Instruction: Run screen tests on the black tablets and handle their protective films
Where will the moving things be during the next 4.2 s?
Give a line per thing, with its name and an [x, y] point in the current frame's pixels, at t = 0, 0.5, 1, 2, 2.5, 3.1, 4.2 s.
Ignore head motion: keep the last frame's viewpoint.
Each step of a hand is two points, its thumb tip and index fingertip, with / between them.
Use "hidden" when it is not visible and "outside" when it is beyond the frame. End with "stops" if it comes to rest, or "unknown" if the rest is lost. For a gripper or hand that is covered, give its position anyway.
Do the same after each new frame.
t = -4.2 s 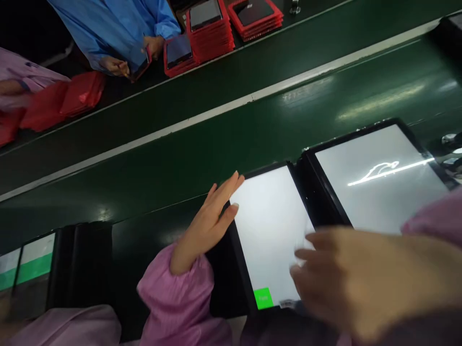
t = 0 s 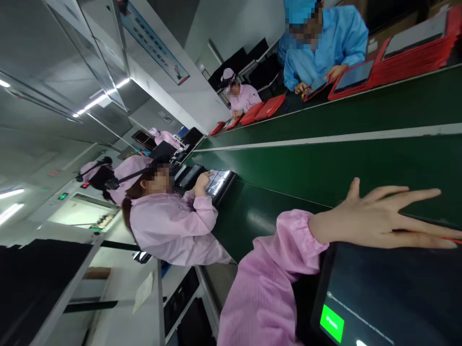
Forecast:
left hand: [426, 250]/[455, 239] [352, 186]/[370, 204] [354, 195]/[356, 197] [315, 303]/[310, 275] [356, 236]/[360, 230] [354, 227]/[363, 225] [416, 256]/[420, 228]

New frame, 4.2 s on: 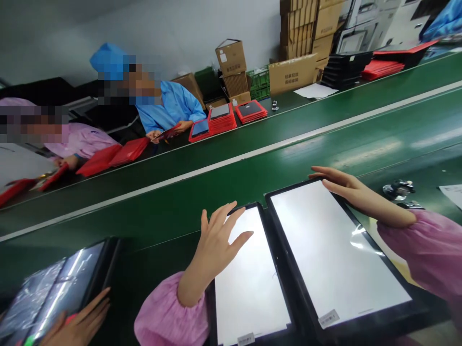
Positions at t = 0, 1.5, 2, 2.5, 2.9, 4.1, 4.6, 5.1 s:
black tablet: [249, 281] [252, 279] [250, 279] [234, 178] [271, 175] stops
black tablet: [334, 250] hidden hidden hidden [314, 162] stops
clear protective film: hidden hidden hidden [325, 248] [325, 248] hidden hidden [311, 254]
left hand: [244, 229]/[243, 212] [219, 281]/[222, 282] [221, 276]/[214, 264] [221, 176]/[221, 175] [227, 201]/[232, 210] unknown

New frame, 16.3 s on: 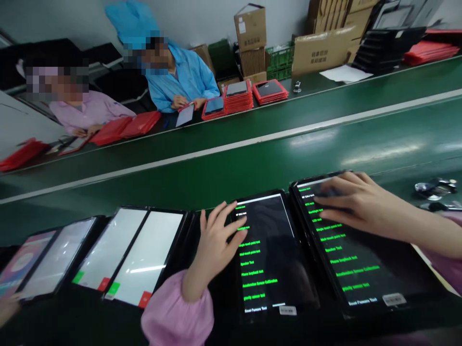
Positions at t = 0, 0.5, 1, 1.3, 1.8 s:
left hand: [242, 224]/[245, 216] [243, 218]/[244, 212] [241, 219]/[243, 211] [230, 231]/[231, 216] [277, 215]/[273, 198]
right hand: [321, 210]/[312, 200] [318, 200]/[307, 195] [315, 198]/[306, 197] [362, 173]/[344, 167] [356, 170]/[336, 162]

